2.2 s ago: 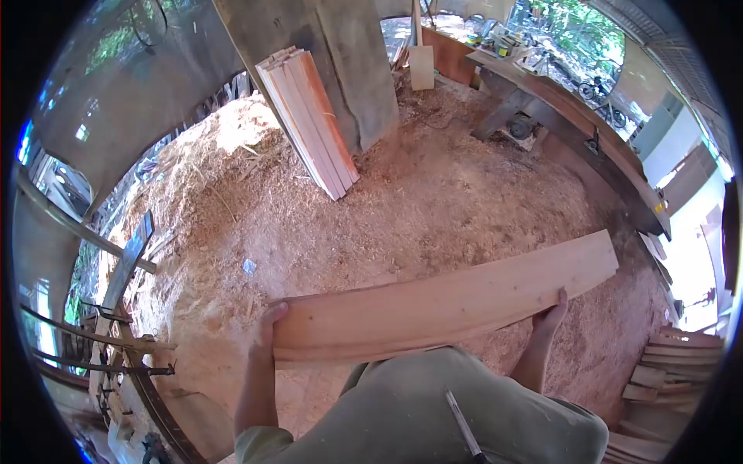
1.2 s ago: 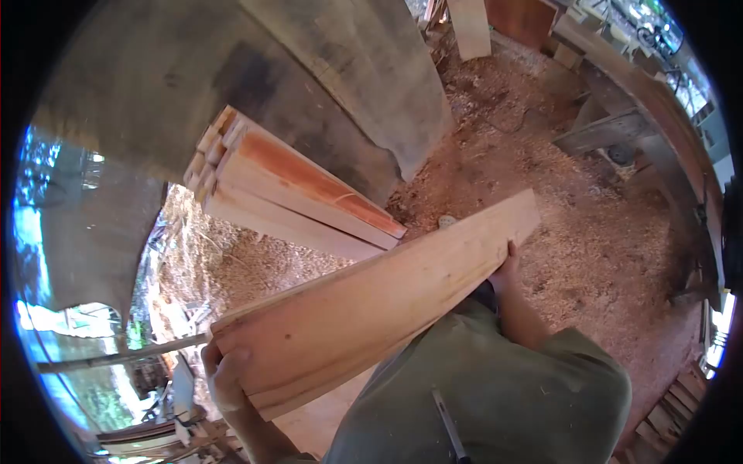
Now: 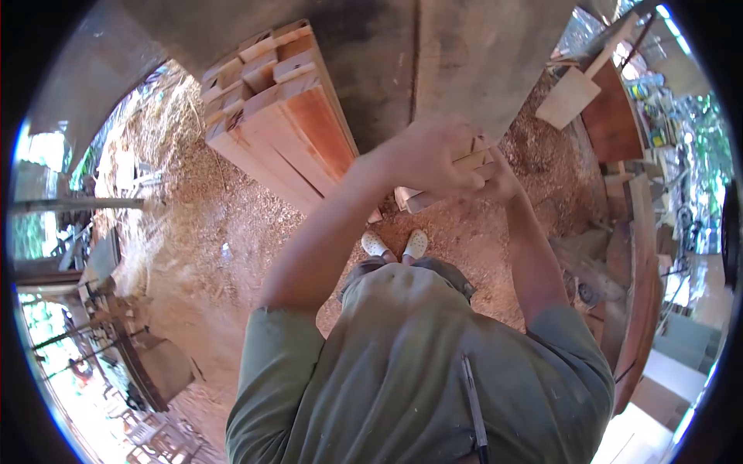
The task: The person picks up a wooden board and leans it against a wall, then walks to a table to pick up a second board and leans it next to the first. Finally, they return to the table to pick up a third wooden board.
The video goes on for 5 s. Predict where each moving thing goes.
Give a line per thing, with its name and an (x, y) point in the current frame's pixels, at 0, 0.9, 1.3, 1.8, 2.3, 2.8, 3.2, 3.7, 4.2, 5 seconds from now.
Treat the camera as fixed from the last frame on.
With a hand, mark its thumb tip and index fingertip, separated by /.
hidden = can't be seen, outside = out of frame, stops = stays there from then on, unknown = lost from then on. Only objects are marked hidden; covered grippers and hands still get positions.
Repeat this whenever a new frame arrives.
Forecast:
bundle of reddish-tan wooden boards: (441, 186) (445, 122) (421, 130) (394, 118) (371, 96) (372, 114) (368, 101) (368, 101) (368, 101) hidden
left hand: (467, 189)/(469, 144) (433, 118)/(398, 69) (409, 110)/(376, 64) (373, 73)/(346, 49) (357, 40)/(347, 42) (373, 61)/(367, 51) (358, 49)/(345, 39) (378, 292)/(384, 296) (406, 405)/(408, 403) (459, 419)/(464, 412)
right hand: (467, 199)/(465, 134) (464, 121)/(454, 67) (439, 115)/(436, 62) (418, 96)/(408, 45) (396, 66)/(393, 30) (373, 81)/(382, 43) (413, 99)/(406, 84) (500, 188)/(503, 190) (378, 240)/(374, 235) (324, 425)/(322, 424)

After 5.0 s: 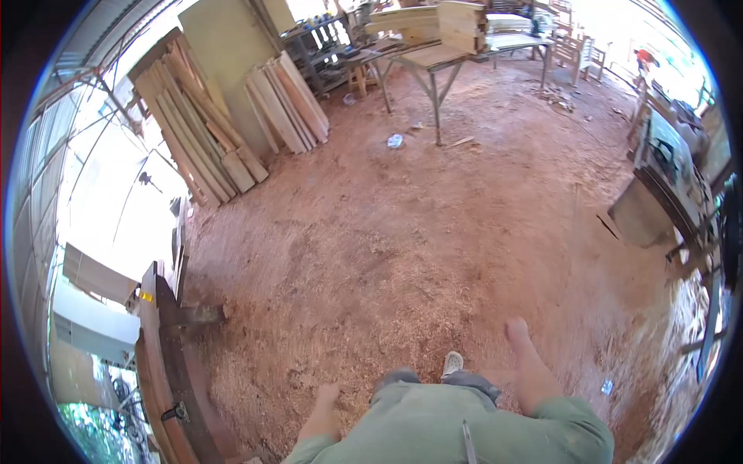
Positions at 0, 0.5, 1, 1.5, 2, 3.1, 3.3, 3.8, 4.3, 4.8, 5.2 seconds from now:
bundle of yellowish wooden boards: (406, 26) (406, 26) (406, 26) (406, 26) (406, 26) (406, 23) (404, 24) (390, 33) (381, 47) (382, 50) (377, 52)
left hand: (339, 388)/(336, 390) (351, 340)/(356, 341) (323, 171)/(323, 177) (327, 163)/(328, 168) (326, 107)/(326, 111) (376, 28)/(381, 33) (376, 27)/(381, 32) (360, 38)/(363, 44) (379, 32)/(383, 39) (410, 24)/(417, 29) (399, 27)/(407, 32)
right hand: (502, 330)/(503, 328) (458, 258)/(460, 259) (456, 200)/(452, 205) (414, 113)/(416, 116) (392, 92)/(392, 95) (379, 27)/(383, 34) (379, 27)/(383, 31) (356, 35)/(361, 39) (332, 55)/(341, 60) (333, 64)/(340, 75) (335, 69)/(339, 80)

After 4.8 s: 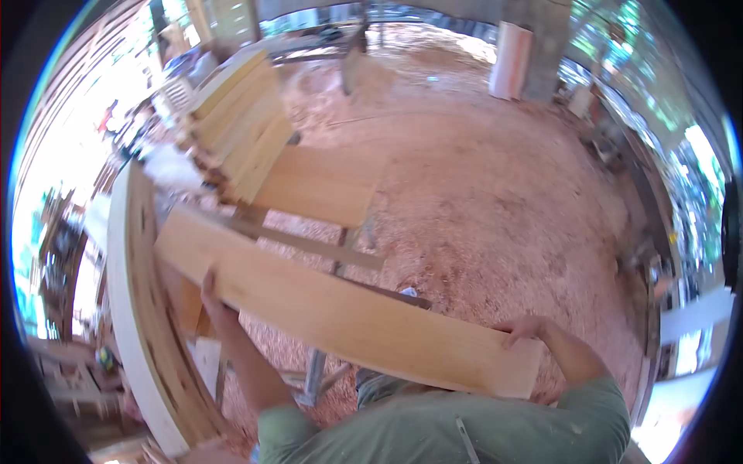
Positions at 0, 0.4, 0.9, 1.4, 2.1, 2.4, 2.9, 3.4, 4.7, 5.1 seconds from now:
bundle of yellowish wooden boards: (342, 319) (378, 302) (474, 245) (523, 187) (553, 120) (556, 115) (555, 88) (550, 83) (552, 48) (541, 51)
left hand: (209, 272)/(219, 260) (243, 285)/(250, 269) (394, 225)/(382, 215) (466, 135)/(466, 133) (529, 83)/(530, 87) (519, 71)/(519, 76) unknown
right hand: (504, 346)/(487, 334) (511, 317)/(502, 308) (554, 259)/(539, 248) (578, 208)/(565, 205) (584, 146)/(577, 146) (584, 130)/(578, 133) (576, 103)/(574, 107) (569, 90)/(566, 91) (542, 58)/(539, 61) (540, 54)/(536, 58)

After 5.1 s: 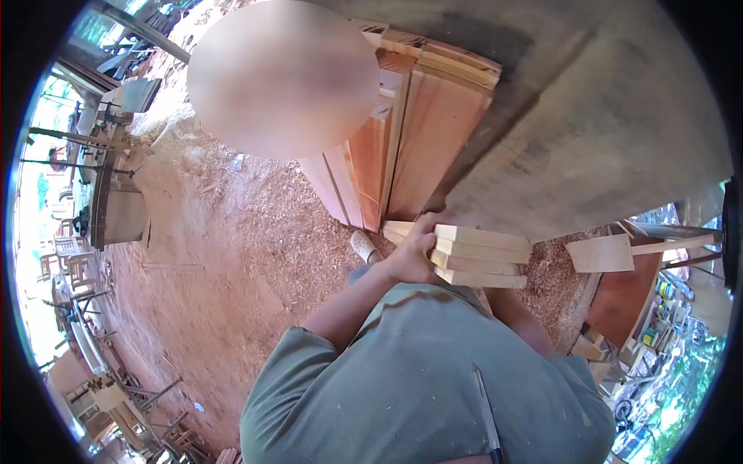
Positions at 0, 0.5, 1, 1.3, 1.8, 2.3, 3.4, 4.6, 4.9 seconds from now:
bundle of yellowish wooden boards: (464, 253) (474, 252) (451, 197) (426, 172) (416, 168) (410, 170) (414, 172) (437, 156) (434, 159)
left hand: (452, 274)/(457, 239) (426, 250)/(416, 222) (407, 186)/(398, 180) (446, 163)/(436, 158) (456, 150)/(443, 126) (460, 140)/(443, 110) (479, 125)/(454, 108) (341, 369)/(352, 368) (328, 369)/(339, 365)
right hand: (466, 246)/(453, 234) (460, 236)/(445, 232) (454, 175)/(431, 175) (461, 166)/(446, 178) (462, 158)/(446, 162) (463, 153)/(456, 147) (494, 124)/(467, 120) (480, 92)/(484, 95) (480, 90)/(478, 97)

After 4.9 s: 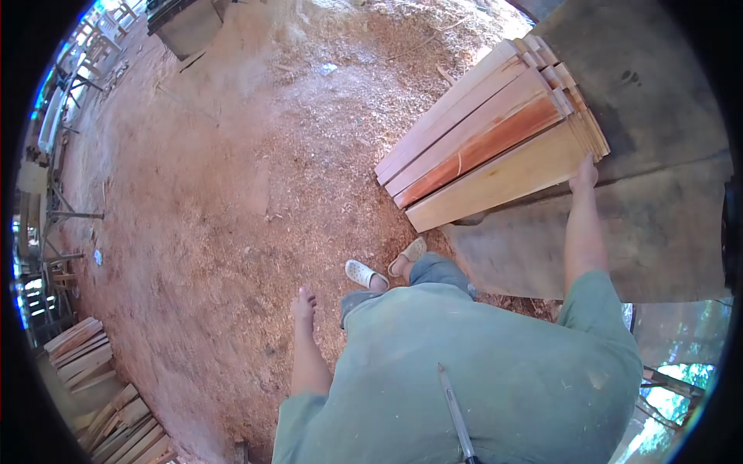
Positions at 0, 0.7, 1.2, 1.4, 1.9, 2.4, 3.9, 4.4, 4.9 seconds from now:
bundle of yellowish wooden boards: (511, 176) (515, 177) (510, 177) (509, 178) (488, 186) stops
left hand: (300, 287)/(309, 291) (290, 258)/(300, 265) (290, 267)/(296, 275) (290, 260)/(297, 268) (285, 276)/(297, 285) (274, 294)/(282, 302) (183, 359)/(182, 349) (90, 349)/(93, 345) (49, 321)/(52, 321)
right hand: (590, 151)/(581, 155) (591, 154)/(583, 159) (587, 151)/(580, 160) (588, 148)/(582, 160) (552, 87)/(553, 87) (498, 70)/(503, 67) (90, 281)/(94, 279) (81, 272)/(82, 274) (55, 312)/(53, 316)

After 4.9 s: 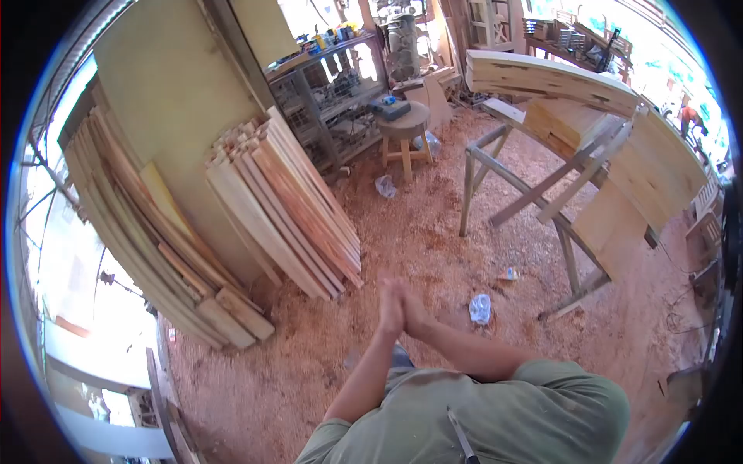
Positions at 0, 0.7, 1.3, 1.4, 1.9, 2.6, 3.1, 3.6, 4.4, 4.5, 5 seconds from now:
bundle of pale knotty wooden boards: (555, 70) (555, 70) (555, 70) (555, 70) (529, 82) (540, 86) (559, 137) (537, 156) (524, 152) (528, 165) (524, 271)
left hand: (378, 278)/(375, 269) (430, 130)/(429, 134) (457, 52)/(461, 62) (466, 50)/(468, 61) (479, 54)/(471, 63) (480, 63)/(483, 73) (503, 81)/(508, 95) (552, 76)/(557, 94) (533, 94)/(547, 107) (533, 105)/(548, 121) (555, 192)/(568, 216)
right hand: (402, 287)/(390, 273) (422, 132)/(413, 129) (476, 80)/(482, 83) (475, 76)/(485, 79) (467, 74)/(484, 80) (496, 69)/(500, 78) (512, 162)/(511, 172) (473, 193)/(477, 207) (467, 177)/(496, 199) (475, 180)/(499, 204) (420, 310)/(444, 333)

